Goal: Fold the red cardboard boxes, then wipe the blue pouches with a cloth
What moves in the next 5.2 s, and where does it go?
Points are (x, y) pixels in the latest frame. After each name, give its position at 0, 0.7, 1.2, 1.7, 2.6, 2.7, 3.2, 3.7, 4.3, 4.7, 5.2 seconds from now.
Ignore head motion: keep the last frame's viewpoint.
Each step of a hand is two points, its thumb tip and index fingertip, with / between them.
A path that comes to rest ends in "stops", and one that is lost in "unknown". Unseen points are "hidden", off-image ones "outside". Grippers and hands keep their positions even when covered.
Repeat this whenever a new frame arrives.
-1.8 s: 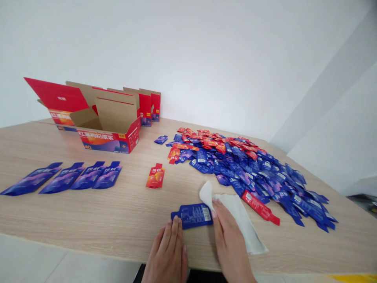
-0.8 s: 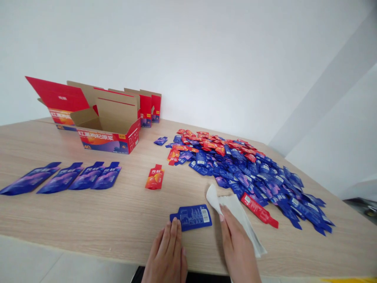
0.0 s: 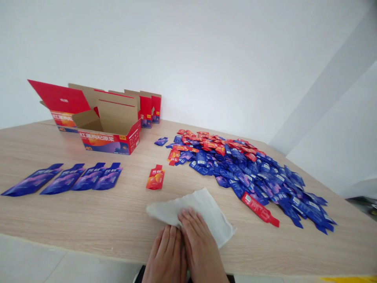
white cloth: (196, 211) (225, 208) (217, 206) (232, 208) stops
blue pouch: (195, 216) (194, 216) (192, 216) (196, 214) (129, 224) (121, 222) (129, 223) (117, 198) (125, 181) (127, 176) (129, 178)
left hand: (177, 251)/(182, 229) (177, 248)/(182, 225) (177, 248)/(181, 227) (188, 223)/(186, 207) (129, 198)/(136, 199) (125, 197)/(130, 194) (133, 229)/(136, 209) (131, 209)/(141, 196) (136, 187)/(137, 179) (136, 181)/(137, 173) (174, 209)/(179, 193)
right hand: (192, 231)/(183, 214) (214, 220)/(209, 207) (209, 221)/(203, 208) (223, 218)/(220, 207) stops

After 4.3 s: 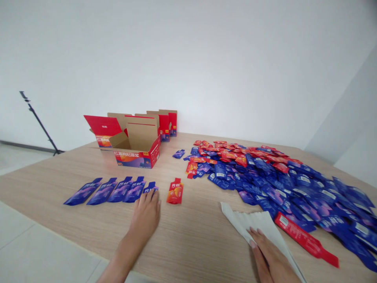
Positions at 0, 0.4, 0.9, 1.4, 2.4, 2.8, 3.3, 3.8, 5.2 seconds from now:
white cloth: (260, 227) (261, 226) (262, 229) (265, 241) (265, 241) (265, 241) (265, 241) (265, 241) (258, 228)
blue pouch: hidden hidden (349, 237) (349, 237) (346, 234) (349, 247) (345, 241) hidden (218, 239)
left hand: (158, 200)/(158, 191) (158, 194)/(158, 186) (195, 226)/(199, 208) (201, 234)/(205, 217) (202, 236)/(212, 229) (202, 236)/(212, 230) (202, 237)/(212, 231) (202, 237)/(213, 232) (212, 263)/(221, 241)
right hand: (254, 247)/(248, 231) (252, 246)/(247, 231) (254, 245)/(246, 231) (343, 242)/(349, 240) (345, 243)/(356, 248) (357, 269)/(363, 277) (358, 270)/(362, 273) unknown

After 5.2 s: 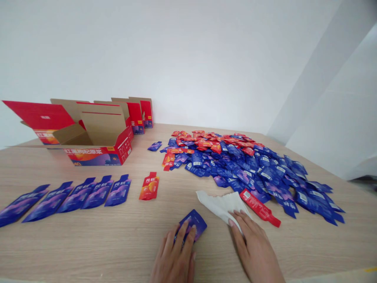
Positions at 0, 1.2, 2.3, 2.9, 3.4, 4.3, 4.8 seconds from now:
white cloth: (229, 208) (229, 216) (210, 221) (198, 221) (196, 222) (215, 220) (214, 218)
blue pouch: (191, 227) (198, 229) (182, 233) hidden hidden (190, 236) (190, 236)
red and orange pouch: (149, 187) (149, 187) (149, 187) (149, 187) (149, 187) (158, 181) (165, 170)
left hand: (188, 250)/(196, 227) (188, 258)/(191, 238) (182, 260)/(187, 240) (184, 262)/(190, 241) (186, 260)/(190, 239) (162, 193)/(164, 187) (175, 183)/(172, 174)
right hand: (231, 226)/(228, 215) (212, 228)/(207, 212) (194, 241)/(187, 224) (193, 241)/(187, 222) (193, 243)/(185, 223) (198, 240)/(195, 220) (198, 238)/(195, 220)

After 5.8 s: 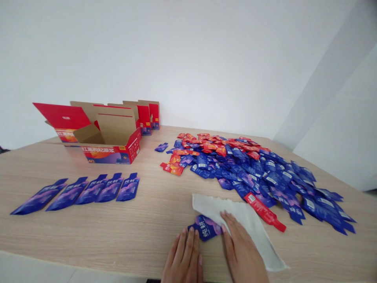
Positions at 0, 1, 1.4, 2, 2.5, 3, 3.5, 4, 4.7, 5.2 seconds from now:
white cloth: (240, 221) (207, 218) (215, 222) (206, 220) (207, 218) (208, 220) (210, 221) (232, 217) (246, 219) (242, 215)
blue pouch: (206, 228) (195, 229) (190, 229) hidden hidden hidden hidden (204, 226) (209, 223) (207, 218)
left hand: (197, 253)/(198, 233) (195, 255)/(197, 236) (195, 255)/(197, 236) (197, 255)/(197, 236) (197, 253)/(198, 235) (198, 255)/(197, 235) (197, 257)/(197, 236) (195, 257)/(197, 234) (196, 244)/(198, 223) (194, 220)/(198, 222)
right hand: (222, 232)/(219, 215) (202, 233)/(195, 219) (205, 232)/(199, 214) (202, 235)/(195, 218) (204, 231)/(197, 216) (203, 235)/(196, 218) (207, 235)/(199, 218) (217, 231)/(212, 214) (234, 224)/(229, 212) (249, 216)/(242, 212)

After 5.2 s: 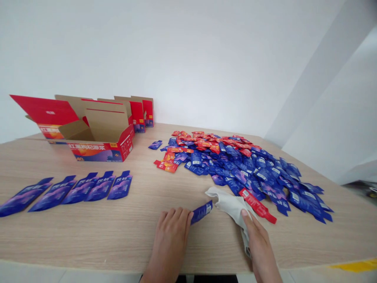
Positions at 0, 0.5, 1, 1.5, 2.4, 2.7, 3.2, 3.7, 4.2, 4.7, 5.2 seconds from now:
white cloth: (233, 209) (215, 208) (205, 221) (213, 220) (240, 217) (208, 220) (195, 220) (199, 219) (194, 220) (201, 216) (196, 217)
blue pouch: (200, 213) (196, 223) (191, 225) (187, 227) (197, 222) (187, 233) hidden hidden hidden hidden hidden
left hand: (187, 216)/(191, 217) (185, 246)/(187, 227) (181, 257)/(187, 237) (183, 255)/(187, 237) (185, 254)/(187, 233) (183, 252)/(184, 232) (184, 254)/(184, 236) stops
right hand: (240, 209)/(233, 206) (222, 212)/(219, 203) (189, 238)/(181, 220) (200, 232)/(194, 213) (219, 226)/(216, 210) (195, 237)/(185, 219) (196, 236)/(186, 219) (196, 235)/(186, 218) (193, 235)/(184, 218) (200, 233)/(189, 216) (196, 232)/(185, 217)

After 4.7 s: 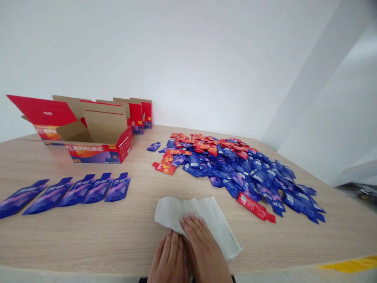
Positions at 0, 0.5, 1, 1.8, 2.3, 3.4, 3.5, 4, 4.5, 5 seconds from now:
white cloth: (199, 219) (194, 219) (197, 221) (231, 220) (223, 220) (200, 222) (215, 222) stops
blue pouch: hidden hidden hidden (195, 224) (193, 227) (190, 231) stops
right hand: (198, 235)/(187, 218) (194, 234)/(183, 219) (195, 238)/(184, 222) (211, 228)/(207, 212) (208, 230)/(203, 214) (198, 240)/(186, 223) (207, 236)/(198, 219) (204, 235)/(197, 219) (206, 234)/(198, 218) (207, 231)/(200, 216)

